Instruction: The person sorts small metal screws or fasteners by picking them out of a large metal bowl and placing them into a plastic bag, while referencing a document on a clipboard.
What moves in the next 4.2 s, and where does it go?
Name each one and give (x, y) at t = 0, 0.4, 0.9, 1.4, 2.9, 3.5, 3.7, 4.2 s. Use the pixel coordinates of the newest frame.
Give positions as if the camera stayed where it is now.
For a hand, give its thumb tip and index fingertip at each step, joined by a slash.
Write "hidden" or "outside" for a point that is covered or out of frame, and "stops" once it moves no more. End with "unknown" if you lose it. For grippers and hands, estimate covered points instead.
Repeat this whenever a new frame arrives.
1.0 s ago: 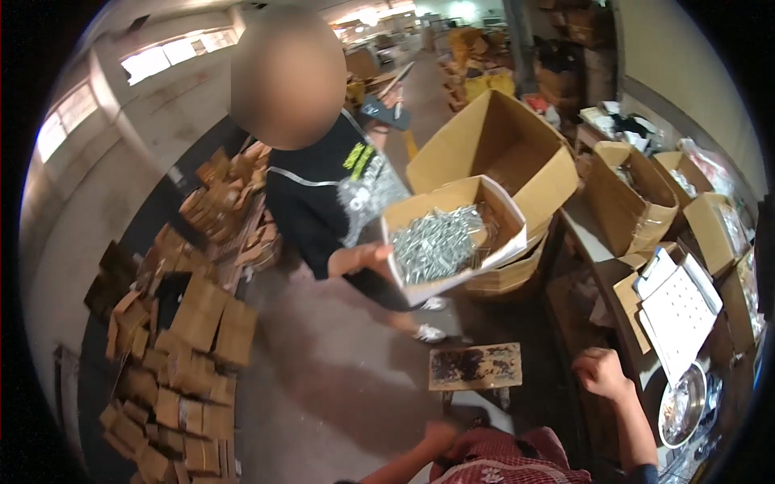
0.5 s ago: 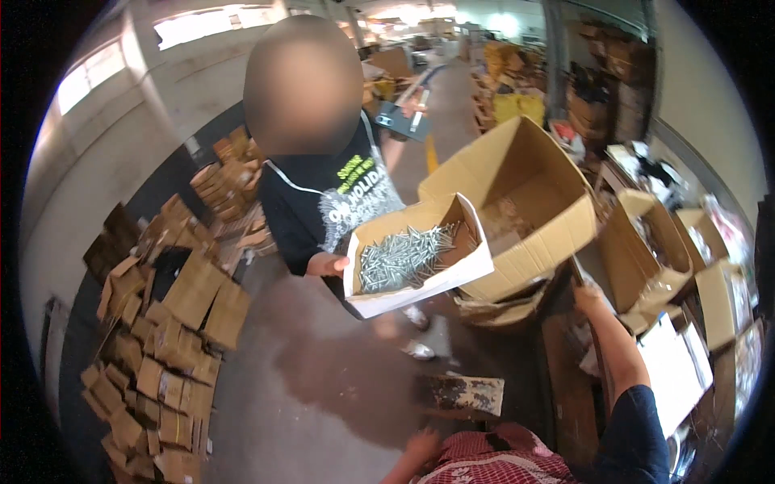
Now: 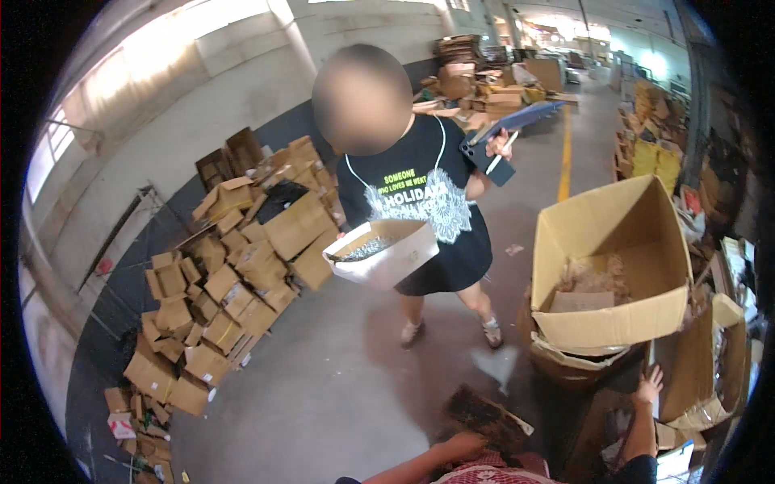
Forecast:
left hand: (482, 453)/(485, 446) (474, 444)/(474, 439) (401, 399)/(394, 386) (267, 360)/(250, 347) outside outside outside unknown
right hand: (635, 396)/(641, 375) (640, 393)/(650, 370) (642, 379)/(652, 366) unknown

